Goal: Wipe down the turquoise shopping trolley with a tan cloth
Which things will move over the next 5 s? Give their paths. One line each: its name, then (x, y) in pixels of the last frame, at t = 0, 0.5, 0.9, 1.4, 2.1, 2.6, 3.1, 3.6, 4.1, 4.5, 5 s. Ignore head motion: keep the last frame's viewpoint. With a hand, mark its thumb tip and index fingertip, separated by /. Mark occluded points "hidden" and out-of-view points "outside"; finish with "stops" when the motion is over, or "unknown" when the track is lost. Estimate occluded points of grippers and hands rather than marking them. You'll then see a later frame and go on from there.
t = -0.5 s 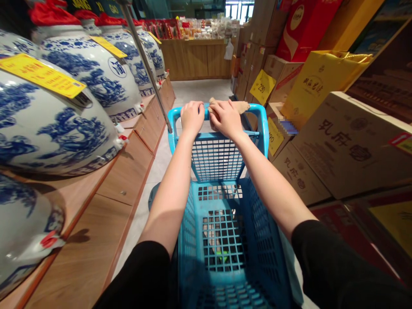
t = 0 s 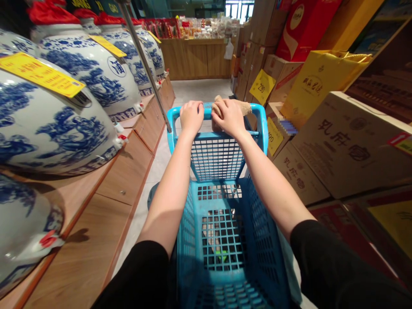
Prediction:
tan cloth: (236, 110) (234, 110) (235, 109) (254, 109) (236, 105) (232, 104) (234, 107) (223, 112) (222, 109) (218, 106) (212, 104)
left hand: (199, 105)/(204, 105) (199, 105)/(204, 105) (199, 104)/(204, 105) (199, 105)/(204, 105) (199, 104)/(203, 105) (199, 105)/(203, 105) (199, 105)/(203, 105) (214, 106)/(217, 100) (205, 109)/(211, 102) (207, 108)/(215, 102) (201, 109)/(209, 103)
right hand: (213, 110)/(214, 106) (217, 107)/(215, 107) (216, 106)/(213, 109) (237, 102)/(234, 103) (221, 107)/(213, 106) (214, 111)/(209, 111) (211, 110)/(208, 108) (220, 99)/(222, 87) (237, 90)/(228, 84) (216, 105)/(213, 102) (222, 105)/(218, 105)

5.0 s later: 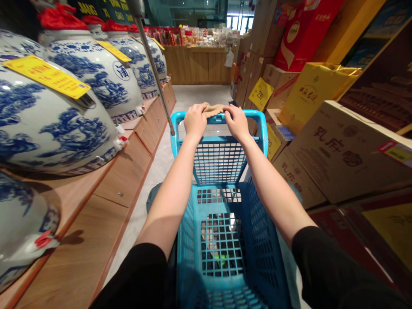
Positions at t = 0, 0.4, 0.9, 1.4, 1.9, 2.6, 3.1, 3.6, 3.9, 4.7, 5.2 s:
tan cloth: (214, 109) (210, 107) (207, 107) (215, 112) (219, 113) (218, 110) (210, 110) (210, 110) (216, 112) (221, 117) (223, 118)
left hand: (203, 114)/(211, 108) (201, 109)/(205, 109) (205, 109)/(208, 111) (207, 108)/(211, 112) (213, 111)/(217, 112) (214, 113)/(218, 111) (210, 110)/(214, 112) (210, 109)/(214, 112) (219, 114)/(224, 112) (209, 114)/(217, 111) (212, 114)/(215, 108)
right hand: (224, 110)/(220, 110) (224, 108)/(220, 106) (224, 108)/(221, 105) (239, 102)/(233, 100) (236, 103)/(231, 102) (239, 102)/(232, 104) (238, 102)/(231, 104) (238, 102)/(231, 104) (238, 103)/(231, 105) (228, 109)/(226, 110) (225, 112)/(223, 109)

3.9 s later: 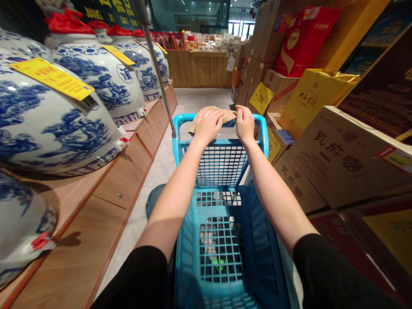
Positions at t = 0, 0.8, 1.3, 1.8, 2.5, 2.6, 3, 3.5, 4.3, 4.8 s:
tan cloth: (218, 115) (222, 121) (224, 121) (225, 121) (224, 122) (224, 122) (233, 120) (236, 120) (231, 119) (231, 119)
left hand: (220, 118)/(225, 115) (210, 117)/(218, 114) (213, 118)/(216, 111) (203, 111)/(207, 105) (205, 112)/(210, 111) (205, 112)/(211, 111) (205, 113)/(212, 112) stops
right hand: (239, 106)/(232, 108) (229, 113)/(227, 113) (226, 115)/(225, 112) (219, 116)/(217, 116) (229, 115)/(226, 114) (224, 116)/(224, 111) (223, 116)/(220, 116) (221, 117)/(218, 117) (229, 115)/(223, 117) (230, 115)/(224, 116)

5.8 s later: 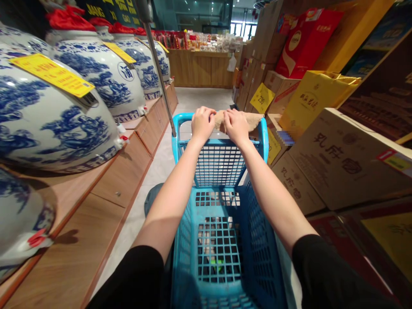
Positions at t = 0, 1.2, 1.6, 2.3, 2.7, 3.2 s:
tan cloth: (233, 120) (239, 117) (253, 118) (253, 127) (257, 127) hidden
turquoise shopping trolley: (221, 209) (221, 209) (221, 209) (220, 209) (220, 203) (216, 192)
left hand: (210, 116)/(216, 116) (210, 116)/(216, 117) (210, 116)/(216, 117) (211, 117)/(217, 117) (211, 118)/(217, 117) (230, 114)/(228, 114)
right hand: (225, 114)/(220, 115) (237, 114)/(232, 113) (240, 114)/(238, 115) (258, 129)/(255, 120) (253, 131)/(254, 115) unknown

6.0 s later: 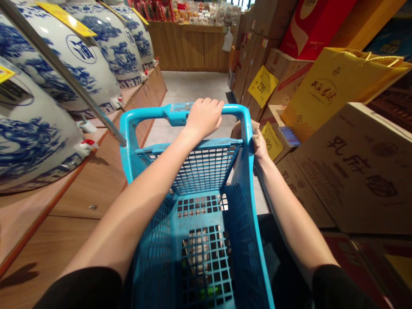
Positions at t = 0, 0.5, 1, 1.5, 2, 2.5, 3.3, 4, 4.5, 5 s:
tan cloth: hidden (250, 137) (237, 129) (240, 129) (250, 129) (252, 120) (244, 117) (241, 119) (240, 115) (239, 115)

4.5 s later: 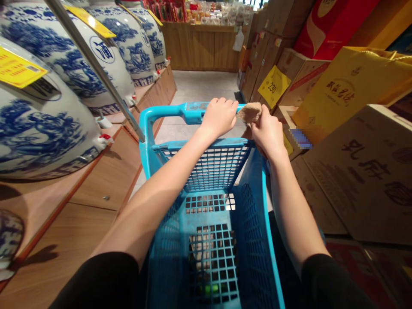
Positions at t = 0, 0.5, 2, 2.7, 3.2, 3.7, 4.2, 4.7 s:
tan cloth: (250, 115) (250, 115) (252, 126) (251, 122) (251, 113) (262, 130) (251, 120) (262, 129)
right hand: (246, 122)/(256, 104) (247, 121)/(253, 104) (253, 136)/(262, 109) (246, 119)/(252, 106) (247, 117)/(246, 105) (252, 142)/(265, 113) (248, 123)/(248, 113) (257, 142)/(268, 111)

